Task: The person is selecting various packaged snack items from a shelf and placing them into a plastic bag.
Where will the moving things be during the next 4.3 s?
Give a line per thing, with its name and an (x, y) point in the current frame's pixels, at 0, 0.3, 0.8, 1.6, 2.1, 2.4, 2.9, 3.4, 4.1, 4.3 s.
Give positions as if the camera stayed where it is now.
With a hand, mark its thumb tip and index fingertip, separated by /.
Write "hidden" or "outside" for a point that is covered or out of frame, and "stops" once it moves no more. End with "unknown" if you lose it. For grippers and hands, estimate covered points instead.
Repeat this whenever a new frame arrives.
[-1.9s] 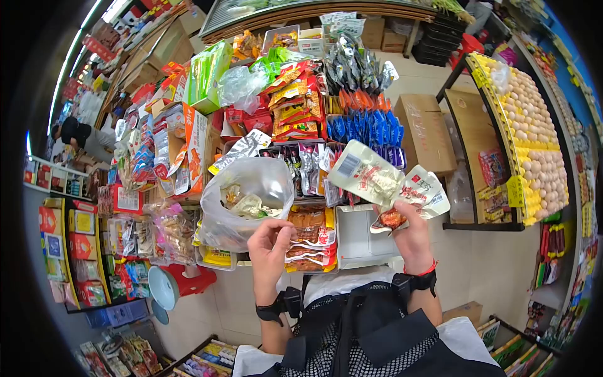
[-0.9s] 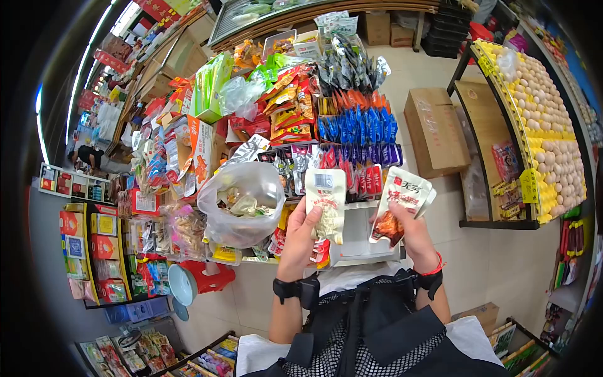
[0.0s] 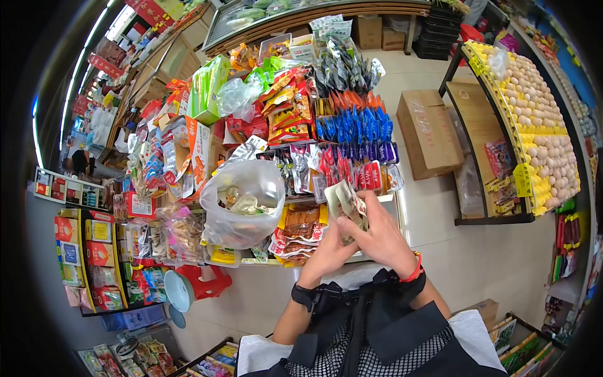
bunch of cream snack pouches: (347, 207) (332, 212) (349, 206) (355, 218) (358, 229) (354, 226) (339, 230) (347, 226) (347, 231) (345, 222)
left hand: (362, 239)/(353, 205) (339, 230)/(347, 208) (358, 237)/(352, 208) (366, 238)/(361, 209) (360, 252)/(358, 229) (287, 262)/(302, 239) (228, 270)/(241, 247) (223, 270)/(236, 247) (232, 277)/(244, 252) (237, 277)/(248, 252)
right hand: (347, 217)/(358, 197) (374, 207)/(374, 192) (352, 225)/(372, 188) (369, 224)/(373, 202) (373, 238)/(377, 218) (362, 238)/(372, 226) (343, 230)/(357, 224) (353, 231)/(369, 217) (358, 247)/(368, 235) (356, 239)/(366, 222)

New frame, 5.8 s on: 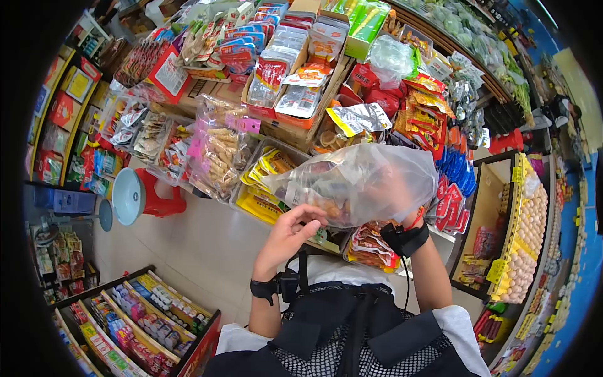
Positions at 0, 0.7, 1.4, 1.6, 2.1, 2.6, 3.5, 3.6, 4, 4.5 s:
bunch of cream snack pouches: hidden (409, 164) (459, 179) (485, 208) (462, 235) (445, 257) (447, 244) (446, 245) (441, 251) (426, 259)
left hand: (319, 224)/(324, 216) (316, 217)/(320, 201) (344, 231)/(353, 213) (391, 260)/(400, 237) (436, 241)/(424, 230) (433, 264)/(426, 246) (445, 243)/(440, 229) (445, 245)/(440, 230) (444, 253)/(440, 233) (425, 266)/(423, 248)
right hand: (359, 187)/(366, 156) (400, 164)/(407, 155) (469, 193)/(475, 191) (496, 223)/(500, 215) (475, 255)/(479, 241) (464, 257)/(462, 248) (463, 248)/(459, 247) (464, 249)/(461, 248) (472, 248)/(476, 239) (466, 272)/(464, 269)

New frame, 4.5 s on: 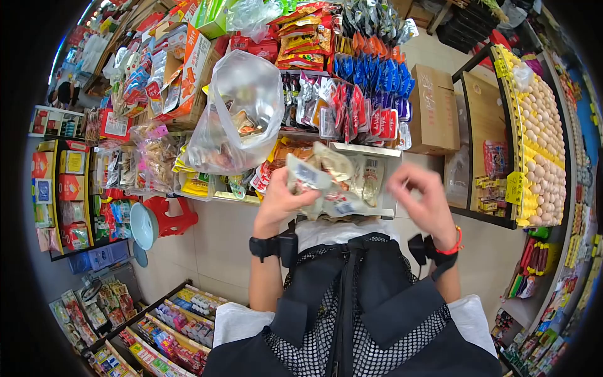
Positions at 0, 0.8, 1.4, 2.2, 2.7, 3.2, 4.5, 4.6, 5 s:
bunch of cream snack pouches: (322, 184) (298, 188) (276, 183) (289, 173) (279, 169) (340, 177) (379, 169) (379, 170) (370, 185)
left hand: (319, 192)/(314, 172) (293, 192)/(288, 172) (269, 185)/(263, 168) (272, 182)/(277, 168) (276, 176)/(278, 153) (332, 176)/(332, 156) (387, 184)/(381, 164) (389, 181)/(377, 157) (371, 199)/(362, 176)
right hand: (391, 188)/(388, 185) (360, 235)/(361, 233) (392, 192)/(395, 179) (313, 208)/(318, 187) (358, 215)/(376, 200) (327, 208)/(341, 189) (399, 197)/(403, 189) stops

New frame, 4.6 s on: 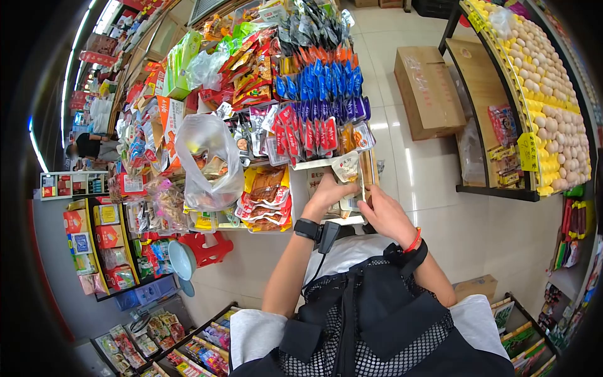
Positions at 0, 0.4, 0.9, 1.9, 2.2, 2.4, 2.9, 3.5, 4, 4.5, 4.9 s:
translucent plastic bag: (210, 163) (210, 163) (210, 163) (210, 163) (211, 172) (212, 166) (212, 161) (229, 160) (226, 165) stops
bunch of cream snack pouches: (347, 177) (338, 195) (344, 191) hidden hidden hidden hidden hidden hidden hidden hidden
bunch of cream snack pouches: hidden hidden hidden hidden hidden hidden (200, 144) (276, 150) (325, 201) (323, 193) (308, 193)
left hand: (357, 187)/(344, 164) (341, 209)/(329, 188) (343, 202)/(342, 194) (209, 219)/(209, 212) (202, 214)/(198, 201) (199, 209)/(194, 193) (197, 209)/(191, 191) (205, 205)/(201, 198) (209, 216)/(203, 210) (301, 221)/(300, 205) (307, 218)/(307, 212)
right hand: (362, 203)/(370, 191) (362, 203)/(371, 190) (361, 203)/(369, 190) (205, 177)/(200, 162) (213, 183)/(203, 162) (211, 178)/(207, 162) (196, 157)/(199, 147) (273, 146)/(284, 128) (324, 202)/(328, 189) (313, 179)/(323, 180) (316, 198)/(324, 190)

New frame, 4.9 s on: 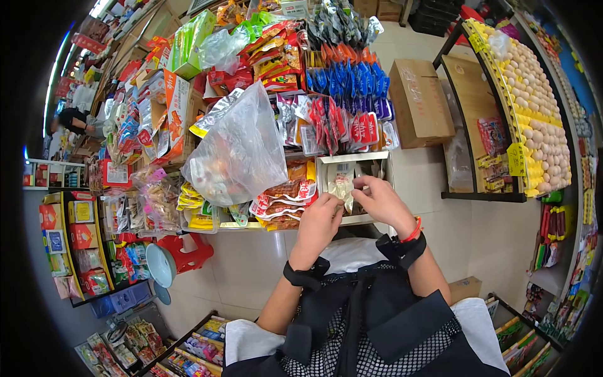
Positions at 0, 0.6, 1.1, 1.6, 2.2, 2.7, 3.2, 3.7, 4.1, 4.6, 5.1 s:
bunch of cream snack pouches: hidden hidden hidden hidden (207, 171) (205, 149) (266, 114) (378, 156) (356, 176) (350, 181) (359, 176)
left hand: (340, 213)/(341, 206) (268, 218)/(273, 210) (210, 214)/(210, 203) (212, 207)/(210, 192) (210, 204)/(211, 192) (202, 200)/(197, 188) (205, 200)/(207, 198) (241, 223)/(249, 228) (342, 199)/(332, 180) (342, 200)/(329, 170) (349, 198)/(344, 181)
right hand: (353, 191)/(356, 185) (308, 152)/(302, 149) (234, 163)/(233, 155) (215, 180)/(213, 151) (209, 185)/(206, 152) (203, 171)/(201, 154) (260, 119)/(266, 102) (378, 157)/(389, 142) (351, 193)/(354, 180) (360, 209)/(367, 180) (369, 195)/(373, 176)

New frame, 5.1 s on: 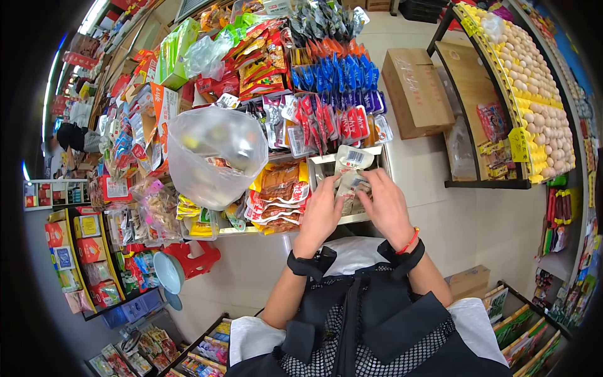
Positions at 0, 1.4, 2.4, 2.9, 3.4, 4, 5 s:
translucent plastic bag: (215, 156) (215, 156) (215, 156) (218, 176) (211, 177) (215, 167) (205, 172)
bunch of cream snack pouches: (351, 174) (351, 189) hidden hidden hidden hidden hidden
bunch of cream snack pouches: hidden hidden (213, 183) (213, 183) (217, 176) (206, 173) (214, 161)
left hand: (343, 198)/(337, 180) (334, 201)/(333, 188) (203, 218)/(195, 206) (201, 203)/(202, 197) (197, 205)/(195, 197) (182, 202)/(181, 188) (177, 200)/(178, 203)
right hand: (362, 194)/(366, 174) (372, 187)/(376, 178) (218, 180)/(212, 175) (226, 187)/(221, 176) (218, 183)/(213, 170) (211, 174)/(210, 156) (226, 166)/(223, 143)

